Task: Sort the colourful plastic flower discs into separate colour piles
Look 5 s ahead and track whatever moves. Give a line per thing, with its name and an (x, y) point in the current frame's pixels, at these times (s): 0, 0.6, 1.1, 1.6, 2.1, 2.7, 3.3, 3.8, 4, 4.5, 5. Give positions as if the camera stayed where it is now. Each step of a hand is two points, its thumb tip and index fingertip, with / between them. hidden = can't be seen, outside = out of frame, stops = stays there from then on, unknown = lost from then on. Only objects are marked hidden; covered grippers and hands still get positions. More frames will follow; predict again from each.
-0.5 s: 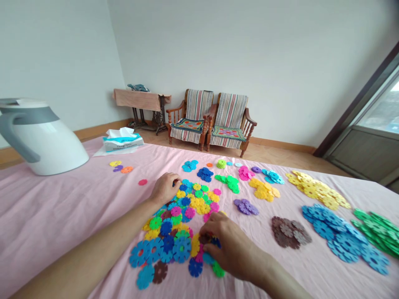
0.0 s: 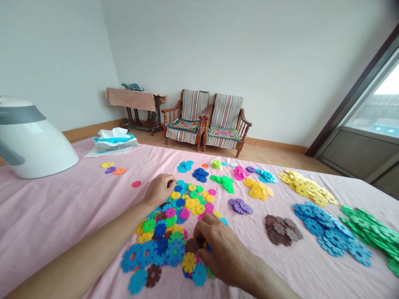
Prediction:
brown flower discs: (194, 244) (200, 242) (194, 243) (225, 221) (285, 247) (286, 253) stops
brown flower disc: (160, 217) (160, 217) (160, 217) (160, 217) (160, 217) (160, 217) (175, 221) (176, 222) (177, 222) (218, 209) (282, 221)
right hand: (202, 249)/(197, 245) (209, 244)/(202, 240) (203, 254)/(191, 250) (232, 224)/(225, 227) (290, 242)/(285, 243) (202, 237)/(193, 239) (187, 240)/(172, 230) (178, 224)/(173, 227) (176, 225)/(175, 228) (221, 207)/(217, 213) (281, 217)/(281, 226)

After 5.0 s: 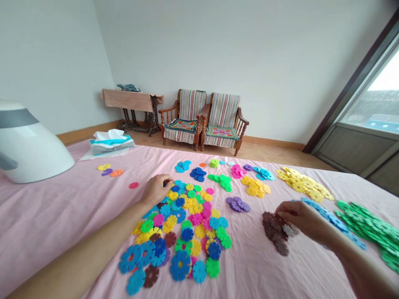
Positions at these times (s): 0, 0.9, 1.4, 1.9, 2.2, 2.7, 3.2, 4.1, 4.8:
brown flower disc: hidden hidden (165, 201) (166, 199) (158, 198) (186, 204) (241, 215) (260, 224) (260, 224)
brown flower disc: (170, 239) (170, 239) (170, 239) (170, 239) (170, 239) (170, 239) (170, 239) (170, 239) (190, 223)
left hand: (172, 182)/(175, 184) (176, 195)/(180, 200) (160, 206)/(176, 199) (168, 205)/(173, 199) (168, 200)/(172, 199) (185, 203)/(185, 206) (236, 213)/(241, 215) (166, 235)/(173, 233) (192, 223)/(189, 221)
right hand: (277, 213)/(278, 222) (209, 243)/(201, 240) (209, 240)/(203, 245) (209, 240)/(200, 242) (209, 240)/(200, 242) (215, 235)/(211, 242) (196, 284)/(209, 293) (211, 241)/(222, 263) (213, 238)/(219, 251)

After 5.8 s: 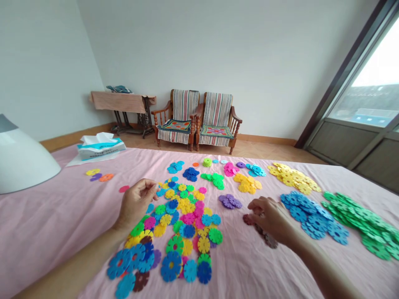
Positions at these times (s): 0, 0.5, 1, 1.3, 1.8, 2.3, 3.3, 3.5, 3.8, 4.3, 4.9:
brown flower disc: (248, 219) (248, 219) (283, 228) (281, 236) (281, 236) (281, 236) hidden hidden hidden hidden hidden
brown flower disc: (146, 241) (146, 241) (146, 241) (146, 241) (146, 241) hidden hidden hidden hidden (177, 219) (249, 208)
left hand: (159, 185)/(158, 188) (159, 186)/(157, 188) (157, 185)/(154, 188) (158, 185)/(155, 188) (157, 186)/(156, 189) (159, 187)/(156, 191) (176, 214)/(189, 205) (169, 192)/(176, 189) (161, 191)/(166, 189) stops
right hand: (251, 214)/(250, 213) (252, 220)/(251, 218) (284, 226)/(284, 227) (275, 212)/(278, 217) (194, 243)/(190, 250) (156, 254)/(145, 253) (193, 221)/(188, 225) (185, 228)/(179, 233) (163, 235)/(165, 228) (176, 218)/(174, 224) (248, 205)/(245, 207)

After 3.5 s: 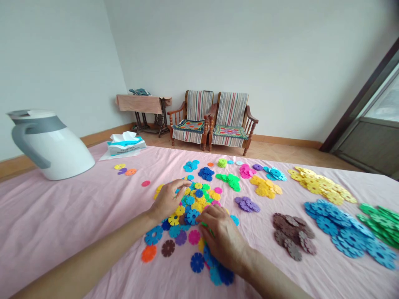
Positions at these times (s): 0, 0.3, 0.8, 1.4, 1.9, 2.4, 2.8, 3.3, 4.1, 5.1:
brown flower disc: hidden hidden (194, 215) (268, 211) hidden hidden hidden hidden hidden hidden
brown flower disc: (168, 248) (168, 248) (168, 248) (168, 248) (168, 248) (168, 248) (160, 247) (256, 228) hidden hidden
left hand: (186, 188)/(193, 186) (179, 186)/(183, 185) (178, 187)/(183, 186) (179, 187)/(184, 187) (180, 187)/(184, 187) (177, 188)/(182, 187) stops
right hand: (203, 225)/(197, 228) (182, 228)/(183, 221) (194, 213)/(191, 219) (268, 208)/(264, 210) (295, 214)/(291, 213) (186, 248)/(178, 251) (170, 253)/(168, 247) (261, 226)/(263, 235) (233, 221)/(226, 215) (206, 222)/(207, 208)

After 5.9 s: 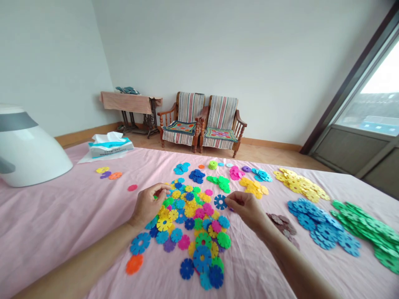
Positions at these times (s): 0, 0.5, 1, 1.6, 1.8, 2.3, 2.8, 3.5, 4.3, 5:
large blue flower disc: (221, 202) (311, 208) hidden hidden hidden hidden hidden hidden hidden hidden
small light blue flower disc: hidden hidden hidden hidden hidden hidden hidden hidden (181, 195) (178, 172)
left hand: (167, 190)/(170, 189) (168, 190)/(171, 189) (168, 190)/(170, 189) (167, 191)/(171, 190) (166, 190)/(170, 190) (166, 191)/(171, 190) (165, 191)/(170, 190) (171, 196)/(177, 196) (182, 198)/(183, 201) (180, 176)/(178, 176)
right hand: (225, 200)/(227, 206) (306, 204)/(309, 210) (325, 201)/(327, 203) (253, 201)/(252, 205) (220, 221)/(217, 222) (224, 235)/(219, 232) (217, 234)/(214, 228) (214, 226)/(207, 223) (208, 212)/(207, 213) (210, 214)/(206, 212)

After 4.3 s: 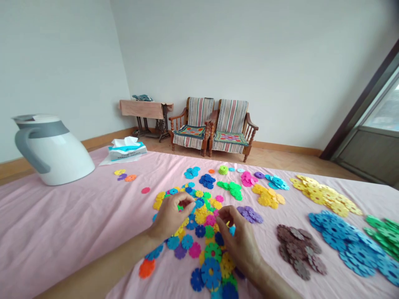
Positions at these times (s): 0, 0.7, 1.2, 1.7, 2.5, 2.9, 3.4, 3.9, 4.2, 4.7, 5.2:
small light blue flower disc: (193, 200) (189, 175) (191, 176) (189, 175) (189, 175) (189, 175) (189, 175) hidden hidden hidden hidden
small light blue flower disc: hidden hidden hidden (173, 191) (175, 190) (171, 186) (177, 183) (185, 174) hidden hidden hidden
small dark blue flower disc: hidden hidden hidden (191, 192) (191, 192) (191, 192) (191, 192) (191, 192) (191, 192) (189, 185) (209, 176)
left hand: (193, 202)/(195, 206) (191, 180)/(189, 180) (191, 180)/(190, 181) (179, 180)/(179, 180) (173, 194)/(176, 190) (174, 192)/(174, 192) (176, 180)/(177, 178) (183, 177)/(184, 176) (191, 193)/(194, 191) (193, 189)/(194, 189) (207, 178)/(208, 177)

